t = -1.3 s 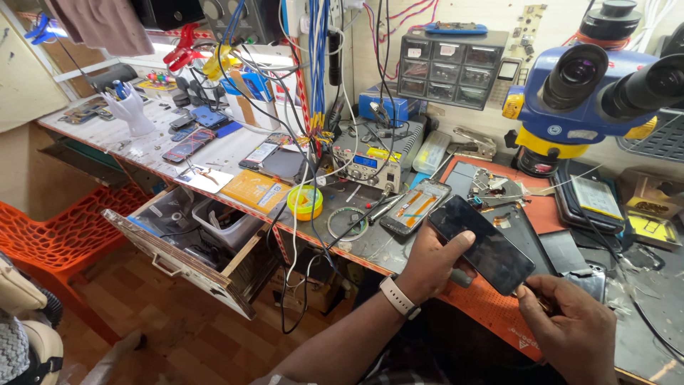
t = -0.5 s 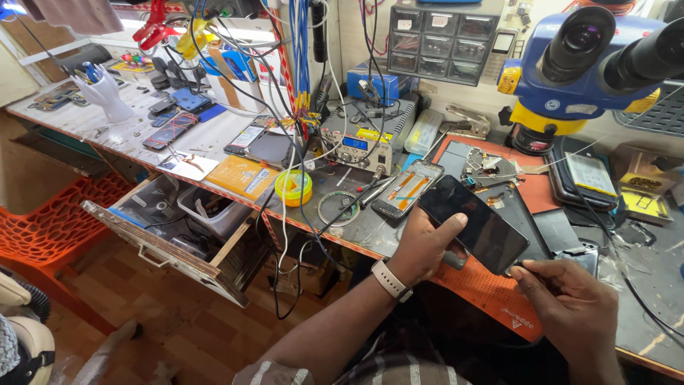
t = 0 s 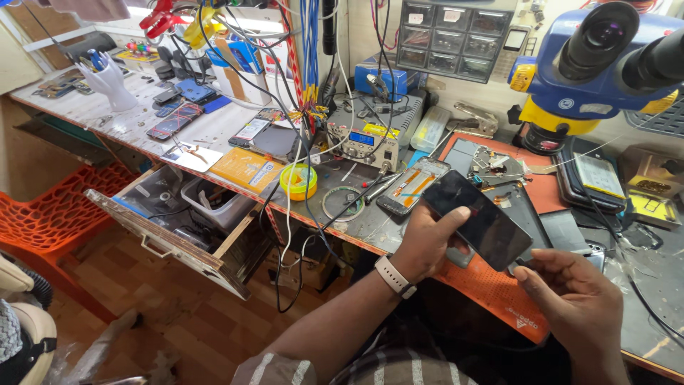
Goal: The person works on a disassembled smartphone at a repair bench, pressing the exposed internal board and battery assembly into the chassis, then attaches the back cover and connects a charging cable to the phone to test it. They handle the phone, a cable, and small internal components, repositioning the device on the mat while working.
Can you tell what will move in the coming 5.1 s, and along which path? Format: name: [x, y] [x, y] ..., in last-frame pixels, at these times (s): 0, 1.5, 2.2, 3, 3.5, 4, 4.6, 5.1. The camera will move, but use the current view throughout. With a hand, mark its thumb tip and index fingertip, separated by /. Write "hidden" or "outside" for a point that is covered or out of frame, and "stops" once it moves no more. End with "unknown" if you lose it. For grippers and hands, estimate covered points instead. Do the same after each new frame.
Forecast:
black smartphone with open back: [478, 220] [457, 205] [436, 211] [438, 214] [439, 214] [441, 215] [469, 221] [475, 220]
blue charging cable with gold plug: [519, 268] [547, 291] [506, 320] [506, 328] [505, 325] [511, 325] [533, 333] [532, 337]
dark flat phone panel: [522, 215] [522, 215] [541, 231] [565, 215] [564, 172] [534, 176] stops
left hand: [466, 211]/[469, 199] [436, 188]/[442, 186] [418, 193]/[433, 194] [419, 195]/[432, 196] [419, 195]/[435, 196] [420, 196]/[435, 199] [457, 211]/[458, 197] [465, 213]/[462, 199]
right hand: [526, 273]/[533, 256] [554, 263]/[541, 263] [516, 267]/[573, 237] [555, 256]/[608, 232] [536, 186]/[591, 170] [565, 195]/[593, 186] [512, 271]/[514, 244] [511, 272]/[515, 260]

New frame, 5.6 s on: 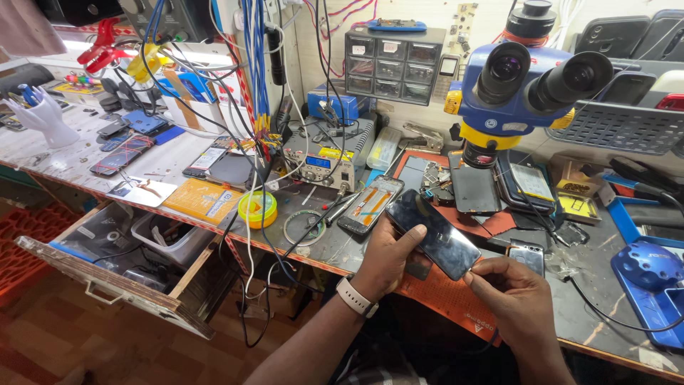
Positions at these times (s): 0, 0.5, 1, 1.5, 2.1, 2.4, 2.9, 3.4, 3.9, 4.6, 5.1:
black smartphone with open back: [433, 234] [434, 233] [420, 227] [384, 256] [391, 265] [389, 267] [390, 274] [394, 280] [394, 282] [401, 285] [400, 283]
silver phone battery: hidden hidden hidden [386, 265] [392, 278] [391, 278] [396, 280] [401, 284] [403, 285] [416, 288] [532, 276]
left hand: [421, 227]/[417, 212] [421, 226]/[417, 211] [405, 223]/[413, 218] [351, 202]/[414, 211] [360, 206]/[420, 230] [361, 211]/[414, 225] [377, 214]/[410, 213] [388, 217]/[410, 214] [390, 214]/[407, 210] [400, 219]/[411, 213] [395, 216]/[408, 214]
right hand: [471, 279]/[473, 273] [472, 279]/[473, 274] [442, 338]/[450, 321] [418, 272]/[424, 256] [405, 251]/[409, 243] [405, 252]/[411, 244] [383, 309]/[394, 252] [387, 307]/[399, 259] [395, 296]/[404, 260] [417, 306]/[430, 262] [540, 287]/[553, 277]

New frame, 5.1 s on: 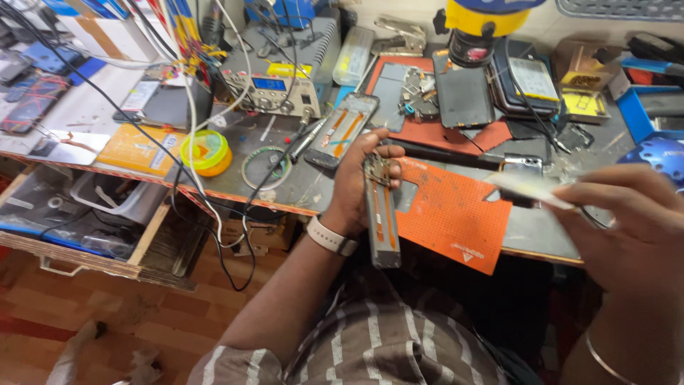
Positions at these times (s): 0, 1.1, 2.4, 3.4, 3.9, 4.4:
black smartphone with open back: [382, 211] [408, 202] [392, 210] [417, 208] stops
silver phone battery: [529, 190] [580, 205] stops
left hand: [370, 136]/[386, 132] [369, 123]/[399, 111] [376, 176]/[377, 160] [407, 192]/[417, 153] stops
right hand: [539, 202]/[556, 190] [433, 223]/[426, 179] [431, 216]/[432, 181] [462, 215]/[479, 186] unknown

